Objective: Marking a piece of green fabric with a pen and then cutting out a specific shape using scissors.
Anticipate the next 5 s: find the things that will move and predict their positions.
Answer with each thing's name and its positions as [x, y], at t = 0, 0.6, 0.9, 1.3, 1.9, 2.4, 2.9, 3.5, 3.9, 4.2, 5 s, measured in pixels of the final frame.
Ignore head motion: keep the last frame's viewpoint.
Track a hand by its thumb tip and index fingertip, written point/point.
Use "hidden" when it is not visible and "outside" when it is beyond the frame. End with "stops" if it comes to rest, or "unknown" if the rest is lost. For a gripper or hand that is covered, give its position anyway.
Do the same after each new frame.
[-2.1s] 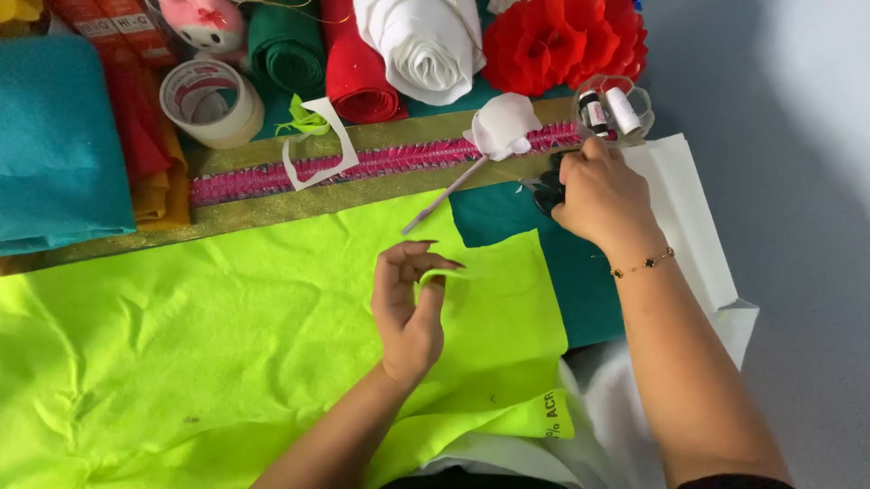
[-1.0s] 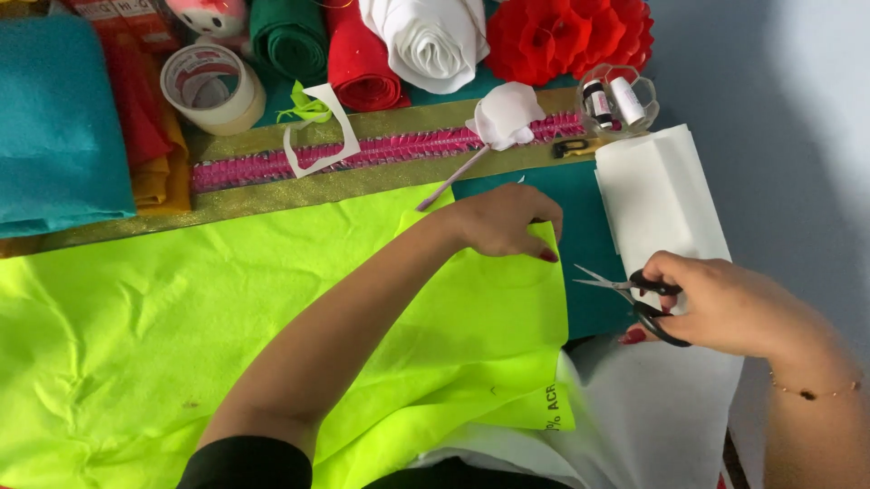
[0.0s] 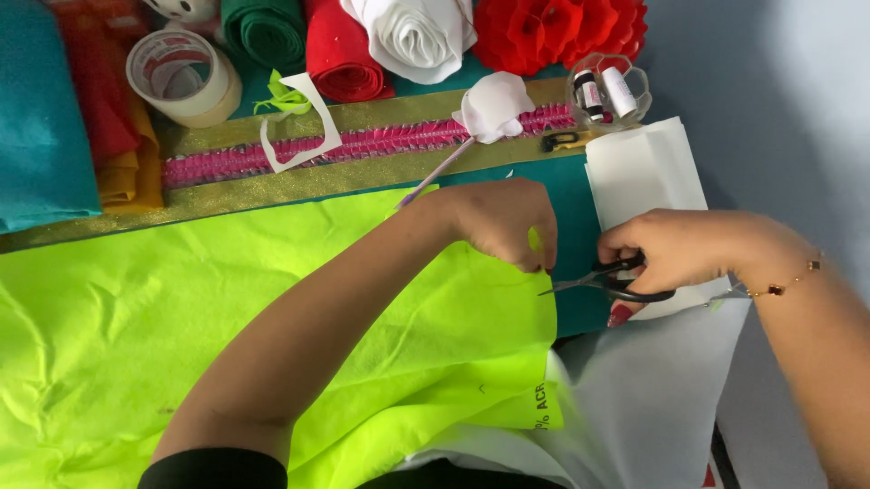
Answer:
left hand: [539, 269]/[550, 273] [547, 276]/[558, 255] [547, 276]/[558, 255] [546, 271]/[563, 252] [548, 275]/[562, 255] [549, 274]/[564, 255] [551, 273]/[564, 255] [549, 271]/[564, 254] [549, 272]/[565, 253] stops
right hand: [608, 326]/[625, 285] [597, 319]/[624, 283] [600, 307]/[620, 282] [609, 290]/[618, 278] [608, 292]/[616, 284] [614, 294]/[621, 284] [613, 300]/[627, 288] [627, 288]/[624, 280] [614, 297]/[633, 280] [618, 292]/[636, 276] [593, 326]/[623, 288]

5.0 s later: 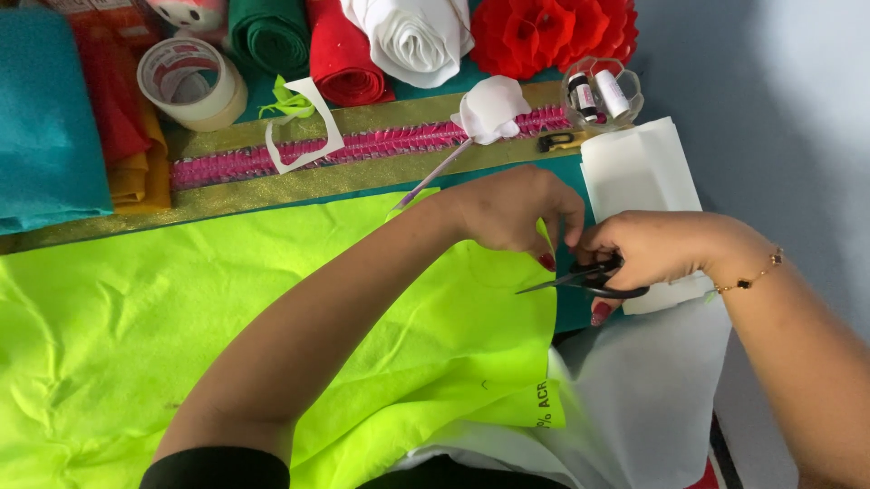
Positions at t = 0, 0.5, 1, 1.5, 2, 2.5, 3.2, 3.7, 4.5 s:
black-handled scissors: [578, 278] [580, 274] [572, 275] [571, 278] [566, 278] [561, 281] [554, 283] [549, 285] [540, 285]
left hand: [547, 264]/[567, 249] [549, 264]/[568, 246] [548, 259]/[570, 245] [550, 262]/[570, 242] [563, 260]/[580, 240] [564, 261]/[580, 242] [565, 259]/[581, 237] stops
right hand: [590, 321]/[619, 284] [599, 304]/[616, 285] [586, 312]/[600, 285] [583, 318]/[603, 290] [561, 311]/[602, 294] [563, 307]/[593, 286] [550, 301]/[578, 293] [553, 307]/[577, 301] [539, 315]/[543, 301]

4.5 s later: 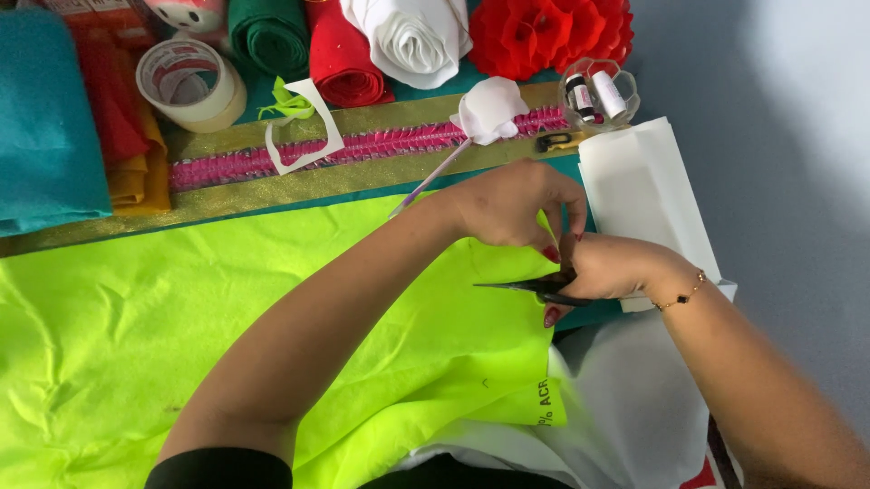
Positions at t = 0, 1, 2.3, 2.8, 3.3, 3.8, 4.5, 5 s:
black-handled scissors: [538, 285] [563, 326] [523, 321] [518, 321] [511, 319] [503, 317] [484, 298] [482, 288]
left hand: [566, 257]/[581, 236] [563, 261]/[582, 241] [569, 253]/[587, 235] [571, 252]/[590, 233] [570, 249]/[591, 231] [573, 247]/[593, 232] [569, 239]/[594, 224] [569, 232]/[590, 218]
right hand: [538, 315]/[541, 301] [570, 358]/[602, 331] [506, 343]/[526, 337] [500, 339]/[515, 341] [492, 337]/[509, 346] [485, 331]/[501, 347] [470, 301]/[484, 337] [466, 277]/[466, 322]

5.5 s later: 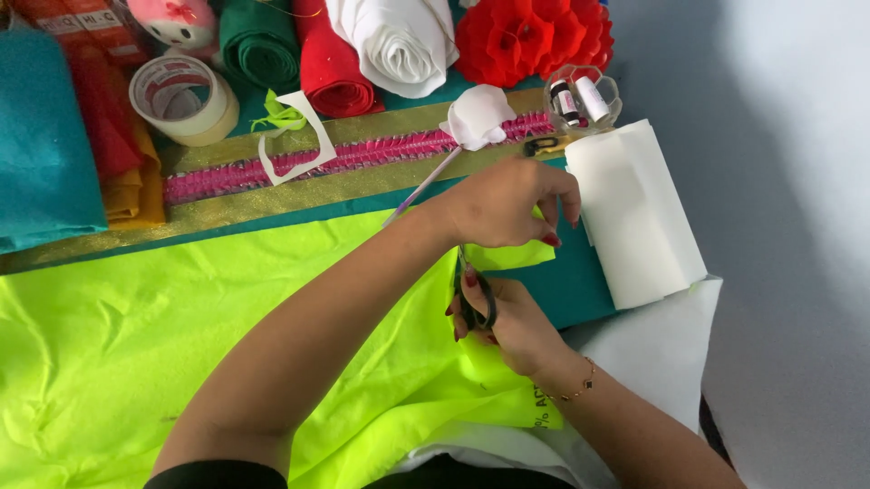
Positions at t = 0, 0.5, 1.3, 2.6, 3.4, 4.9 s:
black-handled scissors: [472, 288] [478, 287] [521, 297] [480, 190] [502, 166] [598, 196]
small rounded green fabric piece: hidden hidden [413, 239] [413, 239] [458, 206] [520, 233]
rectangular green fabric piece: [511, 250] [526, 246] [349, 277] [356, 402] [398, 329] [501, 199]
left hand: [556, 234]/[578, 221] [571, 223]/[588, 208] [403, 253]/[407, 209] [360, 409]/[356, 354] [394, 307]/[412, 291] [484, 196]/[453, 219]
right hand: [461, 266]/[451, 318] [464, 270]/[459, 313] [495, 324]/[507, 274] [477, 214]/[479, 171] [504, 188]/[505, 152] [565, 235]/[573, 190]

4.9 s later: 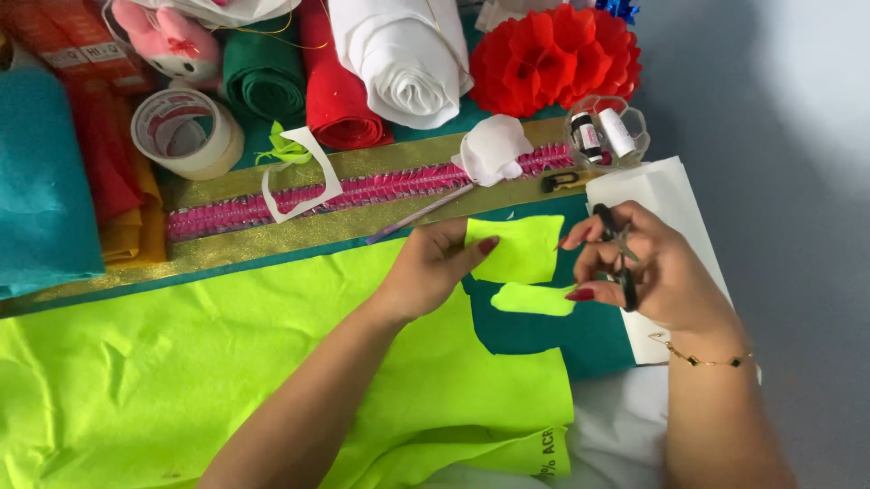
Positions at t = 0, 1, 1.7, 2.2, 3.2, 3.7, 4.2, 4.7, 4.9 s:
black-handled scissors: [620, 250] [606, 230] [616, 228] [603, 227] [600, 232] [600, 229] [598, 246] [606, 228] [604, 227]
small rounded green fabric piece: [534, 299] [526, 275] [529, 271] [519, 271] [507, 248] [514, 247] [516, 265] [512, 252] [498, 223]
rectangular green fabric piece: [514, 249] [528, 244] [523, 251] [508, 253] [497, 231] [506, 228] [507, 254] [504, 237] [491, 205]
left hand: [495, 244]/[461, 268] [479, 257]/[507, 256] [495, 260]/[509, 272] [514, 273]/[520, 254] [500, 257]/[510, 219] [510, 281]/[518, 239] [489, 301]/[508, 273] [497, 277]/[512, 234] [494, 256]/[488, 207]
right hand: [583, 291]/[592, 241] [564, 259]/[587, 213] [563, 251]/[598, 208] [543, 250]/[577, 219] [547, 247]/[572, 221] [547, 245]/[574, 218] [544, 264]/[568, 231] [547, 249]/[577, 215] [558, 249]/[568, 217]

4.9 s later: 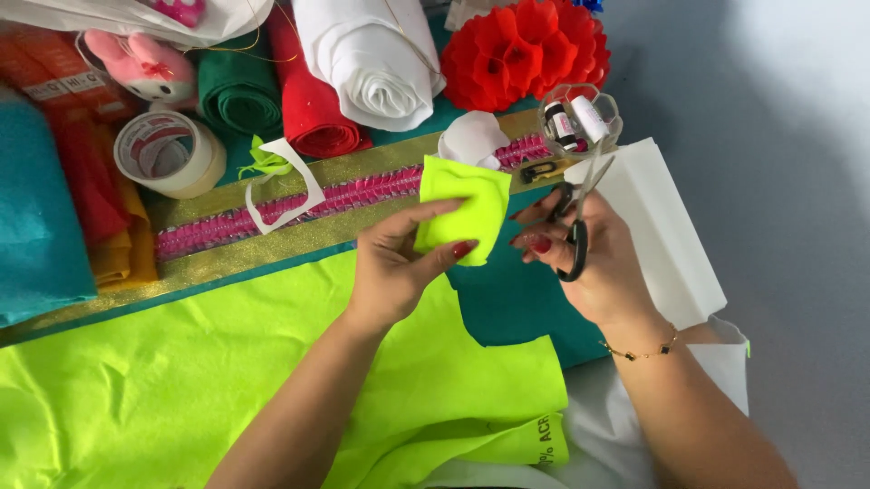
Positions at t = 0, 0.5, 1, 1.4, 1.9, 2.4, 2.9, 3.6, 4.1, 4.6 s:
black-handled scissors: [576, 215] [482, 289] [482, 296] stops
small rounded green fabric piece: [464, 217] [433, 208] [432, 212] [418, 215] [425, 217] [423, 221] [423, 221] [418, 220] [424, 223] [423, 226]
rectangular green fabric piece: [464, 201] [421, 194] [421, 200] [409, 205] [415, 205] [414, 209] [414, 209] [409, 209] [415, 212] [413, 215]
left hand: [471, 251]/[461, 203] [452, 239]/[432, 198] [461, 248]/[448, 217] [462, 251]/[446, 224] [457, 255]/[438, 218] [463, 259]/[444, 223] [464, 262]/[443, 223] [461, 257]/[433, 219] [466, 264]/[438, 228] [462, 261]/[439, 229]
right hand: [532, 239]/[543, 208] [465, 296]/[452, 286] [458, 296]/[446, 295] [451, 301]/[439, 302] [454, 301]/[444, 300] [452, 301]/[449, 308] [455, 300]/[454, 312] [454, 301]/[457, 310] [457, 305]/[457, 315] [454, 312]/[451, 318]

